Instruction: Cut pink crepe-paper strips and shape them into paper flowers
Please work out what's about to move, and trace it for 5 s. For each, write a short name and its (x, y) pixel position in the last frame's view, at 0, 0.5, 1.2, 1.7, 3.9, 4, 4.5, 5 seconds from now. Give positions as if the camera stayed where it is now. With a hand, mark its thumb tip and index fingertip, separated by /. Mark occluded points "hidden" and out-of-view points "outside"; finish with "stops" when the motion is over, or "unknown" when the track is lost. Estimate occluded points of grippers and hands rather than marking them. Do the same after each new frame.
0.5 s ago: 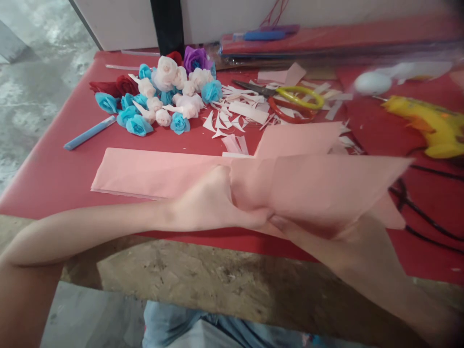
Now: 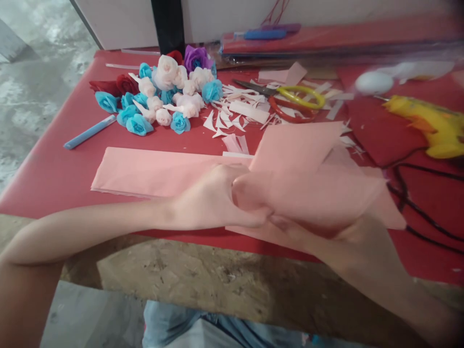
short pink crepe-paper sheet: (304, 184) (304, 189) (301, 187) (300, 187) (287, 193) (291, 193) (300, 192) (325, 182)
right hand: (272, 217)/(274, 197) (272, 217)/(274, 215) (269, 219)/(269, 213) (271, 218)/(273, 223) unknown

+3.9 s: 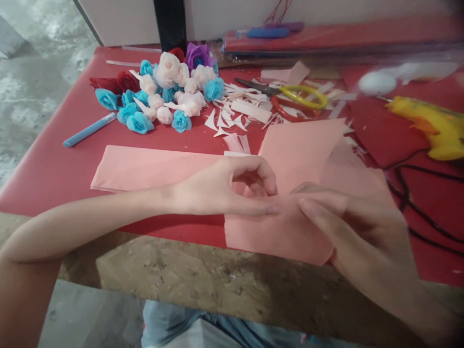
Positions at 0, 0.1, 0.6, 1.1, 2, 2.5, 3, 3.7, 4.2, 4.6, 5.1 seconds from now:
short pink crepe-paper sheet: (290, 193) (294, 193) (303, 193) (329, 182) (307, 158) hidden hidden hidden (443, 32) (257, 177) (278, 170)
left hand: (283, 214)/(272, 201) (279, 218)/(272, 206) (275, 206)/(259, 215) (274, 212)/(256, 214) (238, 86)/(274, 130) unknown

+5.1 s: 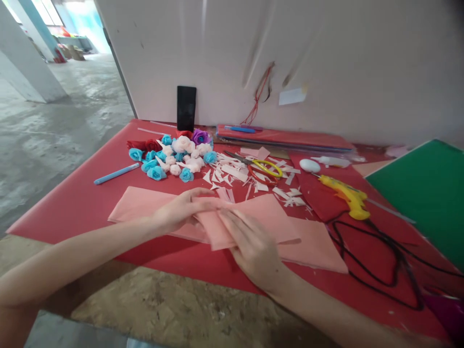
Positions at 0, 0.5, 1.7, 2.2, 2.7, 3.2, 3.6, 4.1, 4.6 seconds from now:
short pink crepe-paper sheet: (250, 217) (311, 179) (241, 233) (262, 224) (266, 222) (270, 219) (274, 215) stops
left hand: (217, 200)/(215, 194) (271, 191)/(276, 196) (253, 195)/(246, 199) (257, 200)/(244, 215) (256, 200)/(256, 211) (256, 198)/(259, 203) (252, 197)/(260, 199) (265, 225)/(253, 227) (264, 223)/(232, 226)
right hand: (236, 233)/(219, 212) (332, 160)/(305, 163) (267, 212)/(258, 210) unknown

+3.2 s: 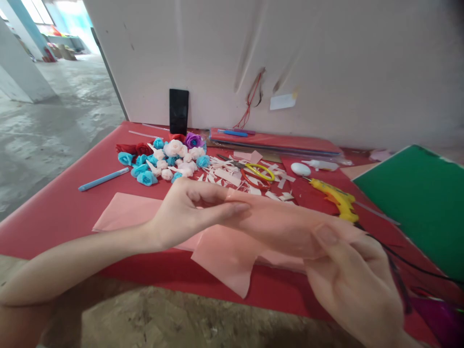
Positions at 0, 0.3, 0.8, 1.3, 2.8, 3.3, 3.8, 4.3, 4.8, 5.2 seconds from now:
short pink crepe-paper sheet: (261, 232) (265, 227) (270, 224) (268, 227) (269, 222) (257, 224) (256, 227) (256, 226) (265, 232) (254, 247)
left hand: (247, 208)/(249, 214) (242, 207)/(251, 210) (255, 238)/(243, 239) (255, 234)/(222, 238) (206, 229)/(206, 227) (199, 212)/(190, 208) (201, 221)/(200, 219) (198, 218)/(197, 194) (200, 223)/(198, 199) (202, 233)/(207, 218)
right hand: (306, 224)/(302, 242) (312, 229)/(308, 241) (304, 225)/(303, 250) (297, 198)/(281, 189) (317, 195)/(323, 192) (299, 217)/(309, 214) (297, 218)/(306, 216) (299, 219)/(306, 218) unknown

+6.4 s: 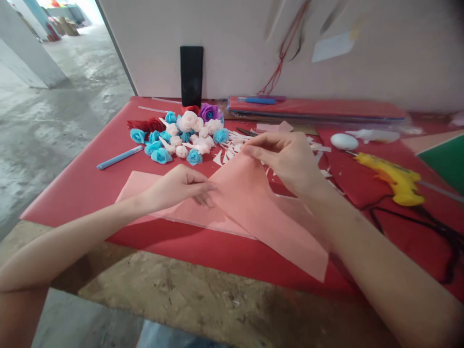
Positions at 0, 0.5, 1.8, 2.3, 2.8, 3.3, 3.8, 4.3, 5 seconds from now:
short pink crepe-paper sheet: (261, 208) (255, 188) (273, 226) (249, 235) (247, 242) (258, 208) (260, 209) (258, 206) (264, 217)
left hand: (223, 192)/(216, 201) (198, 155)/(204, 166) (230, 238)/(241, 253) (227, 230)/(266, 221) (225, 260)/(254, 251) (244, 236)/(254, 235) (238, 206)/(229, 218) (239, 205)/(216, 223) (240, 214)/(215, 230)
right hand: (241, 149)/(242, 151) (255, 126)/(255, 130) (311, 142)/(304, 139) (274, 169)/(270, 168) (259, 170)/(255, 165) (274, 172)/(269, 167) (288, 191)/(282, 186) (281, 208)/(274, 187) (272, 216)/(273, 200)

